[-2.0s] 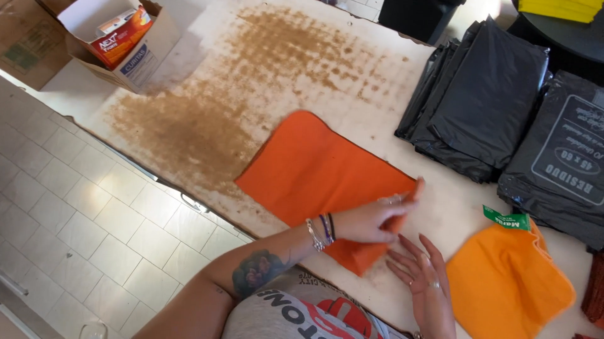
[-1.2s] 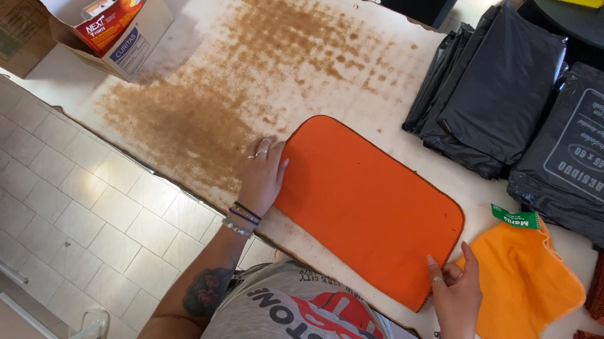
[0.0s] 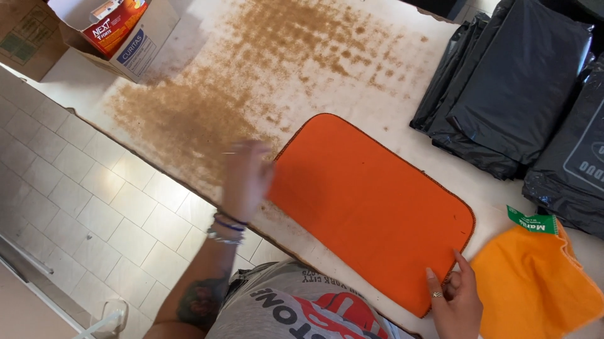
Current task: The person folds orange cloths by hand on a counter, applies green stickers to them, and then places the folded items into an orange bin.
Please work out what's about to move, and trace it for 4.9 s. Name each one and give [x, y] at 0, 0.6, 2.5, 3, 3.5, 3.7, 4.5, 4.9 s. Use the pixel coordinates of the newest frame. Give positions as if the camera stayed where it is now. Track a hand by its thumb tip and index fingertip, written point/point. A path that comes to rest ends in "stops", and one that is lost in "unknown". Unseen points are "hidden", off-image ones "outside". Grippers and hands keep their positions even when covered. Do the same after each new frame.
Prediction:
dark orange cloth with dark stitched edge: [370, 212] [367, 215] [367, 215] [367, 215] [367, 215] [362, 211] [404, 235] [400, 239]
left hand: [272, 163]/[272, 148] [364, 162]/[358, 165] [361, 168]/[358, 163] [256, 147]/[252, 136] [240, 178]/[233, 166] [279, 172]/[261, 171] [399, 238]/[402, 236] [366, 218]/[375, 198]
right hand: [429, 270]/[454, 254] [447, 274]/[465, 263] unknown

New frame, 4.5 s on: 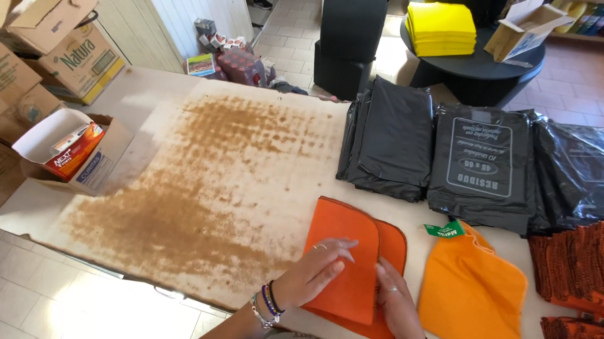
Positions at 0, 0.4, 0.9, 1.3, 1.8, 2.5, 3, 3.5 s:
dark orange cloth with dark stitched edge: [351, 264] [353, 270] [359, 267] [355, 268] [356, 270] [351, 255] [343, 253] [359, 278]
left hand: [341, 264]/[349, 265] [320, 260]/[325, 241] [333, 259]/[348, 244] [338, 251]/[339, 222] [300, 274]/[332, 263] [310, 235]/[309, 234] [317, 236]/[309, 222] [324, 248]/[332, 244]
right hand: [378, 267]/[373, 257] [384, 300]/[380, 260] [380, 303]/[377, 269] [356, 270]/[378, 242] outside/[382, 310] [389, 259]/[392, 269] [381, 248]/[395, 257] [405, 336]/[400, 308]

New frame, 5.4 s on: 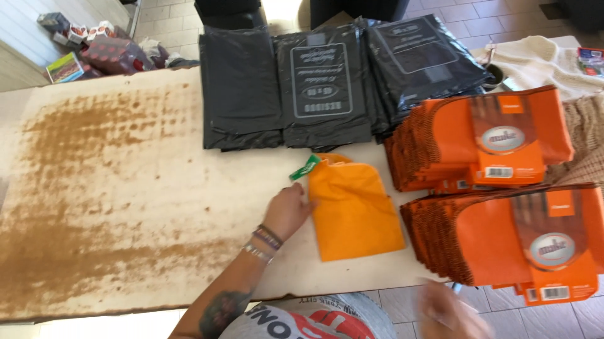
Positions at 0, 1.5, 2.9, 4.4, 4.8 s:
yellow-orange cloth with green tag: [354, 209] [231, 222] [232, 218] [220, 220] [235, 230]
left hand: [318, 200]/[307, 197] [181, 212]/[188, 226] [187, 253]/[184, 245] [101, 281]/[100, 280] [88, 307]/[106, 283]
right hand: [402, 292]/[402, 277] [314, 254]/[314, 252] [291, 216]/[268, 198] [316, 284]/[307, 257] [342, 290]/[348, 291]

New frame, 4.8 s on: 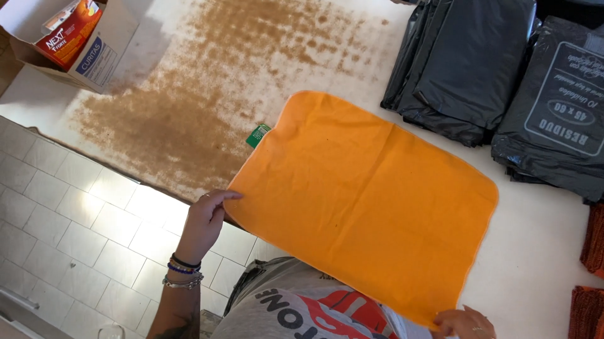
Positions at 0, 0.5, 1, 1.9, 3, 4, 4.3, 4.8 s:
yellow-orange cloth with green tag: [363, 205] [360, 204] [372, 204] [377, 189] [383, 184] [375, 183] stops
left hand: [218, 210]/[239, 196] [213, 201]/[225, 195] [264, 132]/[259, 129] [271, 141]/[283, 121] [268, 137]/[281, 125] [266, 135]/[270, 122] [347, 169]/[365, 147] [353, 164]/[348, 135]
right hand: [426, 313]/[430, 317] [488, 331]/[479, 323] [494, 243]/[505, 221] [482, 232]/[493, 199] [474, 246]/[492, 214] [459, 248]/[484, 223] [378, 208]/[385, 171] [431, 208]/[466, 192]

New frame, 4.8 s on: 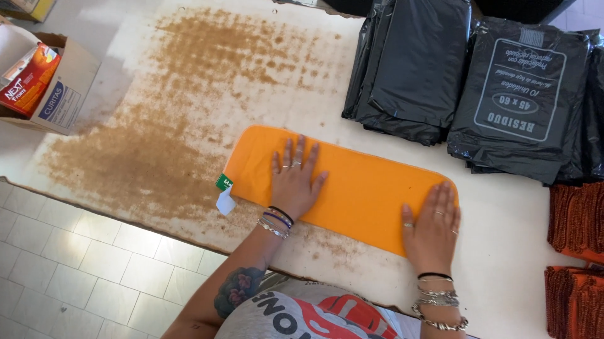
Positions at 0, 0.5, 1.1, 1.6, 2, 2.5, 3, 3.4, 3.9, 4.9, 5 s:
yellow-orange cloth with green tag: [342, 188] [342, 188] [342, 188] [342, 188] [342, 188] [341, 193] [359, 225] [353, 216] [311, 221] stops
left hand: [325, 173]/[317, 146] [264, 177]/[273, 159] [284, 177]/[280, 179] [152, 241]/[147, 228] [162, 204]/[171, 190] [220, 178]/[231, 173] [242, 150]/[245, 147] [258, 182]/[265, 171] [284, 186]/[280, 186] [282, 192]/[279, 186] [283, 192]/[279, 187]
right hand: [403, 207]/[435, 188] [486, 247]/[501, 236] [410, 196]/[416, 190] [480, 292]/[489, 294] unknown

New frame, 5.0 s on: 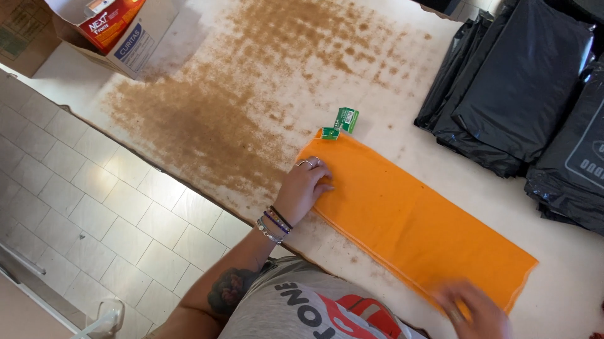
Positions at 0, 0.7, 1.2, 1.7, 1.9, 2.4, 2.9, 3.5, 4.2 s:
left hand: [333, 184]/[330, 178] [267, 191]/[262, 191] [206, 212]/[202, 208] [295, 197]/[292, 199] [278, 186]/[275, 189] [290, 193]/[289, 195] [326, 169]/[322, 172] [328, 188]/[323, 189] [349, 202]/[342, 203]

